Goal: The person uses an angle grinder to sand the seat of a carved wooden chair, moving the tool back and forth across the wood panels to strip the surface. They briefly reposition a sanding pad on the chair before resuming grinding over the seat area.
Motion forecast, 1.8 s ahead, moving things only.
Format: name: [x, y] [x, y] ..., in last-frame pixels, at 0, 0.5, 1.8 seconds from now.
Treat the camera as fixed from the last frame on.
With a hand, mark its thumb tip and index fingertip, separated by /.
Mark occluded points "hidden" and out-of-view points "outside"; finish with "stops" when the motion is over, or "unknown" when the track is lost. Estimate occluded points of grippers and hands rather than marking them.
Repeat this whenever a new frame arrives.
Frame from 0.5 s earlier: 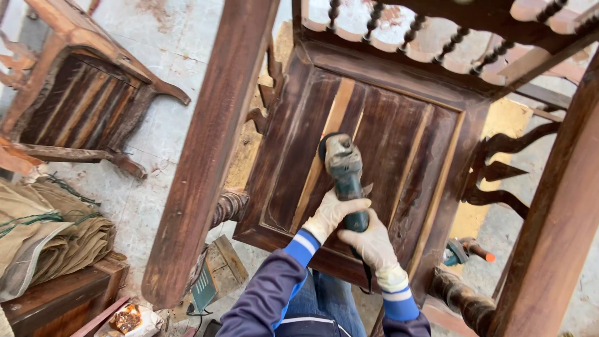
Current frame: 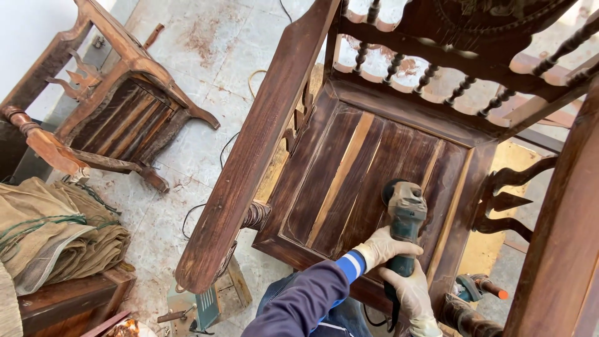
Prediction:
teal angle grinder with sanding disc: [404, 227] [363, 243] [297, 197]
left hand: [417, 249]/[414, 237] [377, 268]/[380, 249] [307, 226]/[305, 209]
right hand: [381, 268]/[394, 261] [351, 291]/[365, 275] [269, 242]/[270, 221]

